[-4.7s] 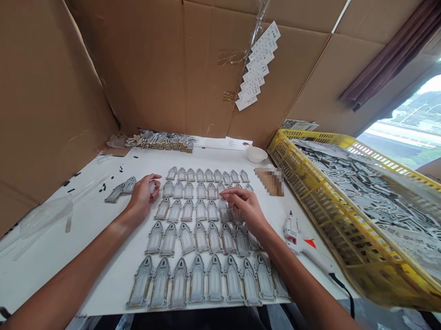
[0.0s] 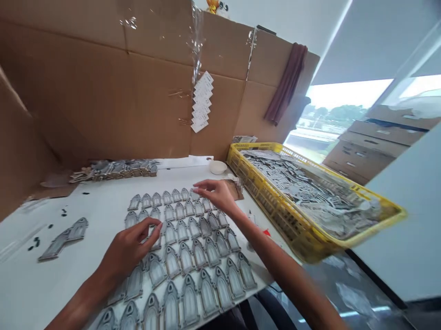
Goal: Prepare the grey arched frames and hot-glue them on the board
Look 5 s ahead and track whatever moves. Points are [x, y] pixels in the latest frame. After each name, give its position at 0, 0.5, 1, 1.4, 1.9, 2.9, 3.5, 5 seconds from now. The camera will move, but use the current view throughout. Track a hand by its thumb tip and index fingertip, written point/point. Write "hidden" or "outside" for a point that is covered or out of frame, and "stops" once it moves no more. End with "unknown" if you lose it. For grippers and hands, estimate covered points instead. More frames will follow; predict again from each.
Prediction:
stack of small translucent plastic sheets: [156, 226] [155, 228] [150, 222] [151, 224] [153, 224] [153, 223] [153, 224] [167, 231]
small translucent plastic sheet: [194, 192] [209, 186] [212, 188] [211, 189] stops
left hand: [161, 230]/[160, 229] [158, 228]/[157, 228] [151, 225]/[152, 225] [153, 224]/[153, 225] [155, 223]/[154, 224] [156, 223]/[154, 224] [156, 223]/[154, 224] [163, 233]/[166, 229]
right hand: [193, 191]/[193, 189] [202, 179]/[203, 176] [210, 189]/[209, 185] [209, 190]/[209, 186] [215, 186]/[211, 187] [216, 186]/[211, 187] [217, 189]/[213, 191] [176, 231]/[171, 227]

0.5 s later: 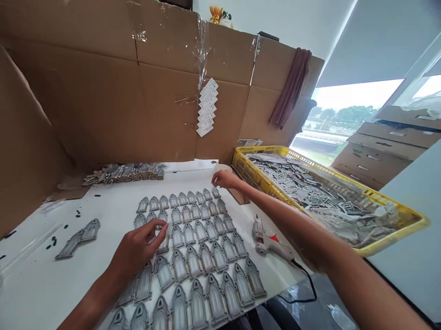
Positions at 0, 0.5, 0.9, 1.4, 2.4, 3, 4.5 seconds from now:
stack of small translucent plastic sheets: [162, 228] [158, 222] [158, 224] [160, 224] [160, 223] [160, 224] [174, 231]
right hand: [207, 180]/[208, 177] [215, 190]/[214, 186] [214, 191]/[213, 186] [220, 187]/[216, 188] [220, 187]/[216, 188] [222, 190]/[217, 192] [183, 231]/[178, 228]

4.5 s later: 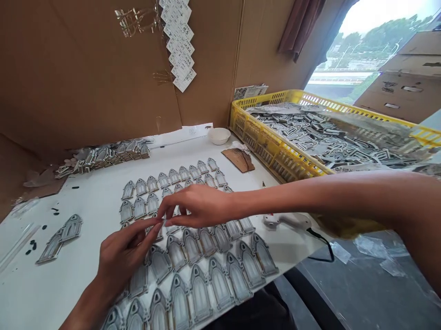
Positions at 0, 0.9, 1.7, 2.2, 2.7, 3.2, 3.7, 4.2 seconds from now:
stack of small translucent plastic sheets: [158, 225] [123, 212] [125, 210] [125, 205] [132, 210] [157, 226] [157, 230] [149, 225]
small translucent plastic sheet: [164, 221] [200, 165] [202, 165] [206, 163] [197, 166] [197, 166] [197, 166] hidden
small translucent plastic sheet: hidden hidden hidden hidden hidden [162, 221] [164, 216] [193, 170]
left hand: [155, 226]/[158, 220] [127, 216]/[124, 193] [132, 208]/[135, 196] [128, 209]/[131, 202] [138, 208]/[143, 214] [161, 229]/[163, 237] [158, 227]/[159, 238] [151, 224]/[155, 230]
right hand: [167, 225]/[160, 221] [203, 161]/[198, 162] [205, 161]/[199, 162] [207, 166]/[203, 167] [176, 203]/[166, 203] [165, 224]/[156, 222] [167, 214]/[163, 208] [192, 167]/[190, 167]

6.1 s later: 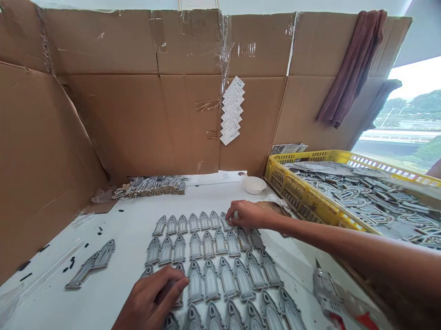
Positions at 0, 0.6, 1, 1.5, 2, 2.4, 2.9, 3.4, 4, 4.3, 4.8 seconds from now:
stack of small translucent plastic sheets: [181, 279] [179, 276] [178, 275] [178, 272] [164, 271] [161, 277] [185, 281] [189, 302] [186, 303] stops
left hand: [181, 281]/[182, 292] [179, 276]/[182, 287] [179, 275]/[181, 289] [176, 272]/[179, 282] [161, 272]/[169, 277] [158, 278]/[160, 299] [171, 291]/[180, 285] [178, 306]/[186, 295] [179, 307]/[181, 312] [182, 308]/[183, 315] [182, 311]/[184, 314]
right hand: [232, 223]/[226, 221] [231, 222]/[225, 223] [231, 224]/[226, 224] [231, 223]/[228, 223] [231, 223]/[228, 224] [228, 233]/[227, 234] [201, 288]/[198, 277] [199, 307]/[202, 301] [196, 309]/[195, 302] [197, 310]/[196, 306] [199, 311]/[199, 307]

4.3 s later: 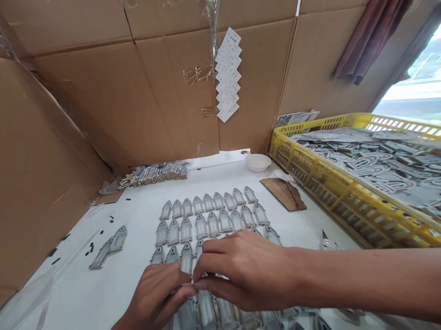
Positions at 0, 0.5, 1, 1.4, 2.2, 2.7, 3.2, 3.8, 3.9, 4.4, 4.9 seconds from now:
stack of small translucent plastic sheets: [192, 280] [192, 282] [194, 285] [191, 274] [192, 265] [191, 265] [190, 258] [188, 256] [188, 256] [192, 254] [196, 259]
left hand: [189, 283]/[191, 287] [189, 285]/[193, 286] [190, 286]/[190, 287] [194, 276]/[191, 264] [189, 269]/[191, 253] [188, 270]/[192, 254] [183, 264]/[186, 250] [181, 262]/[182, 250] [181, 262]/[182, 251] [182, 262]/[183, 250] [187, 263]/[190, 251]
right hand: [200, 287]/[201, 281] [203, 287]/[203, 282] [203, 283]/[206, 282] [205, 274]/[201, 273] [207, 271]/[201, 260] [200, 277]/[195, 258] [199, 266]/[196, 252] [202, 253]/[199, 250] [203, 252]/[200, 249] [200, 264]/[193, 247] [201, 271]/[195, 251]

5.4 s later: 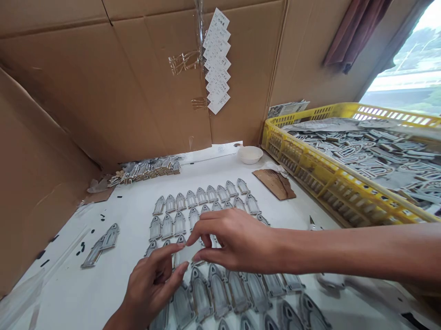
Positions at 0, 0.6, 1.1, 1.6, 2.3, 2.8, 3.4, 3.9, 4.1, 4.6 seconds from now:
left hand: [181, 258]/[181, 246] [181, 257]/[181, 245] [181, 257]/[182, 244] [180, 257]/[183, 244] [180, 257]/[182, 250] [178, 258]/[180, 258] [178, 263]/[182, 256] [180, 262]/[183, 251] [180, 262]/[183, 249] [183, 262]/[185, 248]
right hand: [197, 259]/[189, 247] [197, 259]/[190, 246] [197, 259]/[190, 245] [198, 256]/[190, 246] [198, 254]/[191, 249] [199, 254]/[195, 248] [203, 250]/[203, 254] [195, 268]/[194, 245] [195, 266]/[195, 245] [195, 264]/[195, 245]

